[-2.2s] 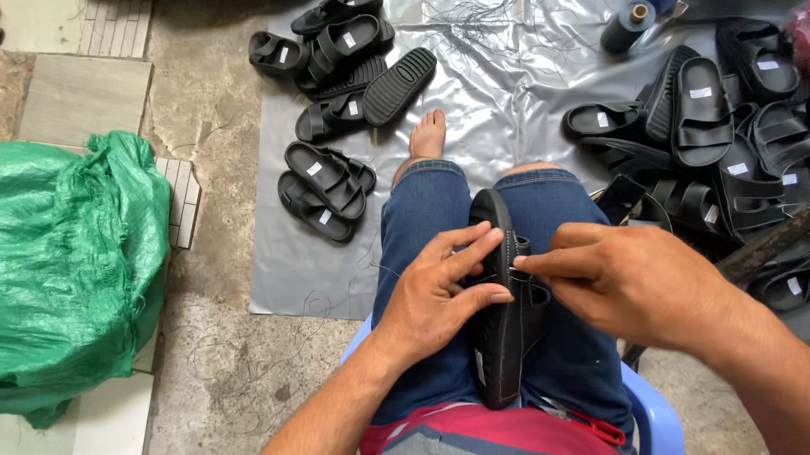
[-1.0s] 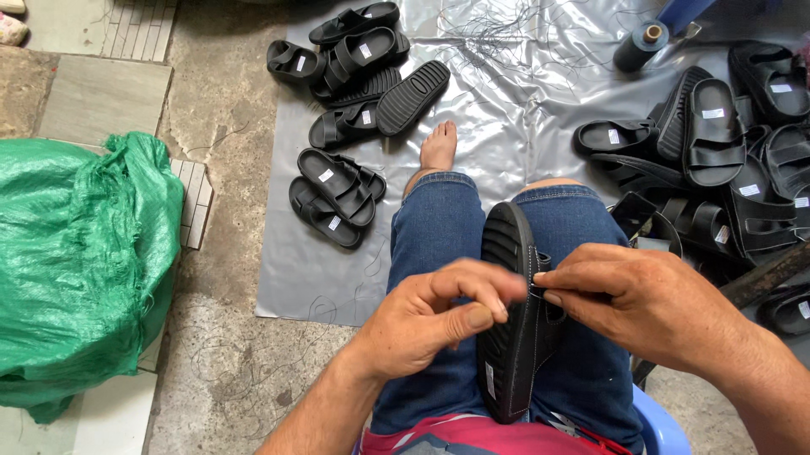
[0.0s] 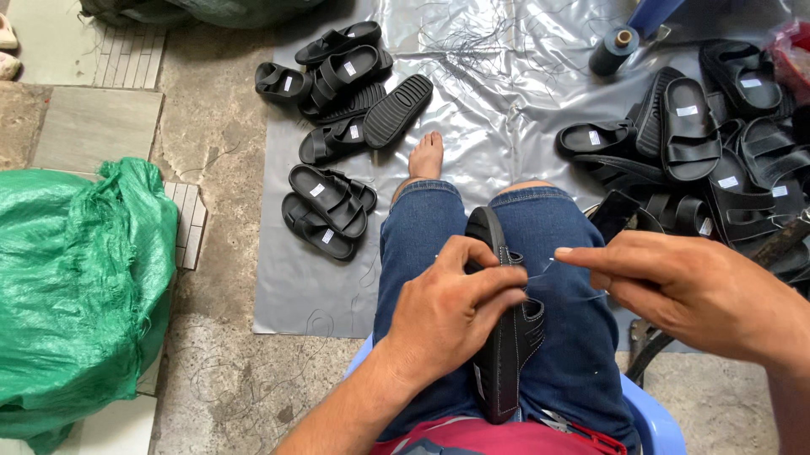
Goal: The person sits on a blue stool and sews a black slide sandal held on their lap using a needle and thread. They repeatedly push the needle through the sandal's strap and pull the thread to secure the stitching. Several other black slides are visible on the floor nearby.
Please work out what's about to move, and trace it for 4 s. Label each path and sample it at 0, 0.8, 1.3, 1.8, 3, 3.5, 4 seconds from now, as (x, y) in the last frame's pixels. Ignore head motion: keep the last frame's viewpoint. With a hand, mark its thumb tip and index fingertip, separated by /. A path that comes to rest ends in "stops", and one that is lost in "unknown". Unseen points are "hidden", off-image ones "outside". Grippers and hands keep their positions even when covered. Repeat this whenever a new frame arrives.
black slide sandal: (501, 316) (502, 316) (501, 317) (500, 319) (499, 297) (493, 291) (494, 290)
sewing awl needle: (570, 263) (553, 268) (542, 272) (554, 292) hidden (527, 286) (527, 285)
thin sewing thread: (542, 272) (519, 305) (519, 293) (519, 282) (442, 291) hidden hidden
left hand: (520, 296)/(522, 277) (483, 336)/(491, 329) (453, 352)/(472, 375) (475, 312)/(496, 270) (315, 283)/(310, 287) (490, 306)/(495, 247) (491, 302)/(498, 248)
right hand: (612, 287)/(556, 254) (669, 219)/(660, 220) (519, 275)/(518, 264) (529, 289)/(534, 287) (621, 307)/(606, 245) (556, 304)/(512, 281) (558, 303)/(513, 281)

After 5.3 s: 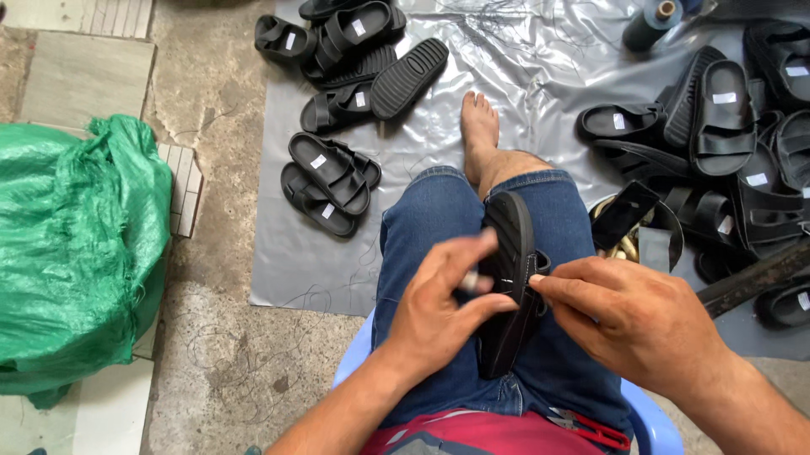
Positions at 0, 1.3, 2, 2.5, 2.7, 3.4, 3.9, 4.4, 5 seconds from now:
sewing awl needle: (542, 286) (606, 287) (571, 324) (561, 313) (557, 309) (546, 296) (567, 298) (535, 285) (542, 282)
thin sewing thread: hidden (563, 293) (517, 302) (523, 311) (529, 293) (526, 291) (525, 290) hidden hidden
left hand: (508, 305)/(491, 239) (525, 301)/(534, 286) (494, 310)/(501, 304) (496, 333)/(500, 329) (481, 341)/(490, 337) (393, 414)/(436, 419) (475, 322)/(491, 279) (491, 310)/(499, 255) (506, 305)/(510, 254)
right hand: (552, 302)/(536, 283) (615, 320)/(572, 262) (533, 323)/(531, 326) (608, 308)/(610, 310) (628, 257)/(632, 206) (538, 289)/(533, 280) (546, 308)/(544, 288) (575, 306)/(519, 277) (576, 305)/(533, 279)

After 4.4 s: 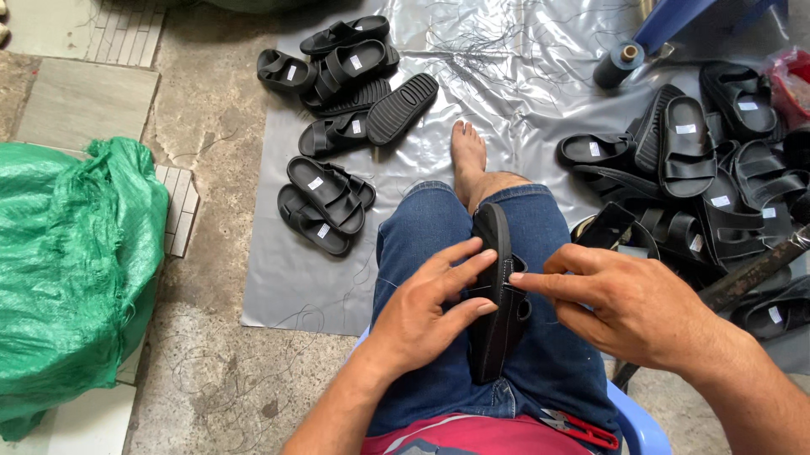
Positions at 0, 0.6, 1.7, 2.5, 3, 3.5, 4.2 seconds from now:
sewing awl needle: (525, 286) (531, 283) (528, 283) (577, 274) hidden hidden (546, 277)
thin sewing thread: hidden hidden hidden (554, 296) (513, 288) (518, 291) hidden
left hand: (486, 307)/(492, 256) (499, 304)/(502, 257) (486, 319)/(489, 314) (527, 305)/(530, 270) (504, 314)/(505, 302) (474, 306)/(479, 264) (498, 319)/(492, 261)
right hand: (562, 304)/(510, 278) (563, 304)/(523, 281) (541, 301)/(516, 277) (621, 309)/(565, 262) (538, 304)/(536, 298) (614, 252)/(613, 210) (532, 280)/(532, 270)

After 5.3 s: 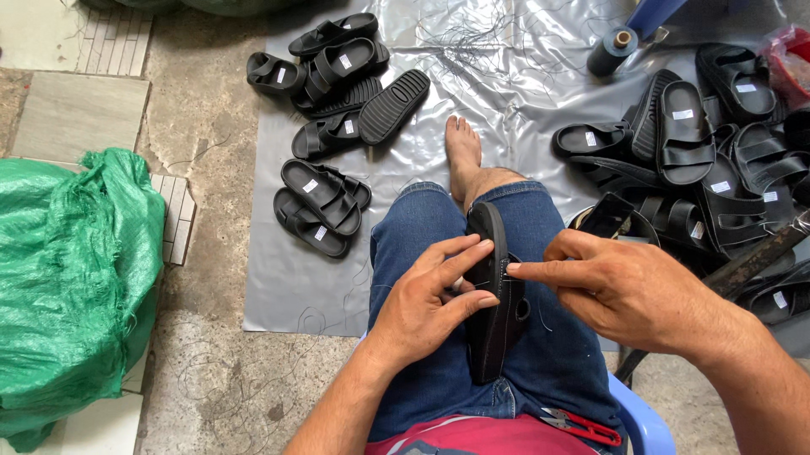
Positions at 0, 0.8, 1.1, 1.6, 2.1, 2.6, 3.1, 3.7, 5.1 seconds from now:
sewing awl needle: (520, 276) (522, 268) (528, 273) (523, 273) (574, 252) (556, 276) (567, 292) (617, 190) (525, 264)
thin sewing thread: hidden hidden (482, 288) (482, 272) (544, 268) (513, 272) (512, 288) hidden hidden
left hand: (490, 300)/(490, 247) (509, 293)/(502, 242) (449, 304)/(454, 305) (471, 284)/(467, 251) (532, 307)/(520, 242) (496, 297)/(500, 286) (489, 310)/(493, 295) (492, 321)/(485, 256) (494, 294)/(494, 243)
right hand: (560, 292)/(507, 270) (531, 276)/(523, 265) (542, 288)/(522, 267) (530, 289)/(512, 268) (612, 281)/(560, 240) (535, 279)/(530, 273) (537, 304)/(539, 310) (585, 203)/(581, 216) (560, 279)/(514, 261)

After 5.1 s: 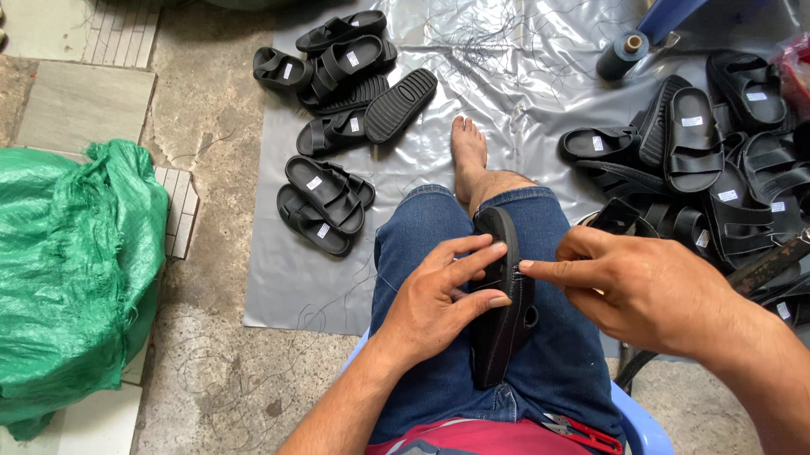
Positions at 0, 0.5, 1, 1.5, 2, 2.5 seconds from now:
sewing awl needle: (532, 272) (533, 270) (531, 268) (533, 272) (580, 246) (590, 232)
thin sewing thread: hidden hidden (486, 286) (498, 270) (538, 256) (533, 260)
left hand: (500, 301)/(501, 249) (510, 294)/(508, 240) (454, 305)/(459, 303) (486, 282)/(479, 253) (535, 300)/(522, 237) (515, 268)/(522, 255)
right hand: (567, 288)/(520, 268) (558, 282)/(526, 264) (543, 283)/(525, 264) (538, 287)/(522, 268) (622, 276)/(566, 231) (547, 243)/(544, 253)

